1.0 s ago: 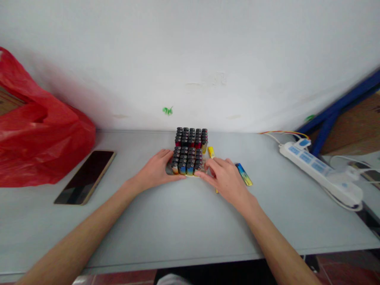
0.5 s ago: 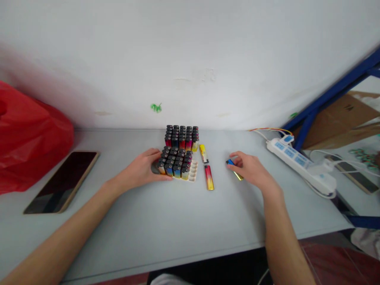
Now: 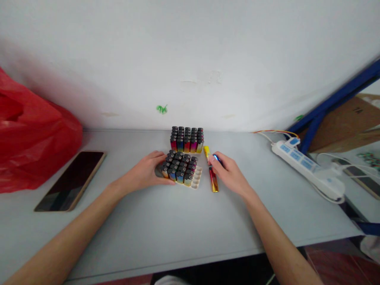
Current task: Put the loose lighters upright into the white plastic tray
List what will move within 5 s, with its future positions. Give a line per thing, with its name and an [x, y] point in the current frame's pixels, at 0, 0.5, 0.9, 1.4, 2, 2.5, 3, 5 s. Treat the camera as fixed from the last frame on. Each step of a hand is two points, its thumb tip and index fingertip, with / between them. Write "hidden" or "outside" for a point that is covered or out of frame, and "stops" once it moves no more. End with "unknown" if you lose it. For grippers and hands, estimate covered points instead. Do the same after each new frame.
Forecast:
blue and yellow lighter: [216, 159] [216, 166] [216, 164] [213, 160] [219, 165] [209, 164] [205, 163] [202, 161]
red and yellow lighter: [213, 180] [213, 180] [213, 180] [213, 180] [213, 180] [213, 180] [213, 180] [219, 168]
right hand: [208, 157]/[211, 167] [206, 163]/[214, 173] [204, 158]/[212, 170] [207, 158]/[208, 167] [207, 159]/[217, 173] [207, 158]/[210, 170] [200, 164]/[204, 169] [208, 166]/[218, 177]

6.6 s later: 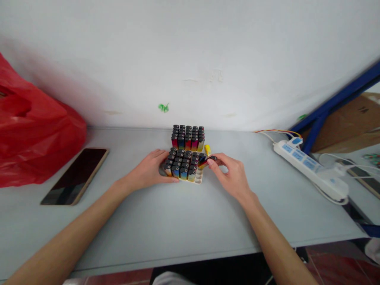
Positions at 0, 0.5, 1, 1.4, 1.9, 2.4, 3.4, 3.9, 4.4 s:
yellow and white lighter: [208, 150] [208, 150] [209, 153] [220, 154] [221, 161] [221, 163] [217, 167] [211, 166] [205, 169]
right hand: [208, 161]/[207, 162] [204, 167]/[203, 167] [211, 160]/[207, 155] [220, 158]/[221, 152] [217, 153]/[212, 155] [210, 159]/[222, 172] [207, 164]/[217, 174] [207, 166]/[210, 172] [200, 171]/[205, 174]

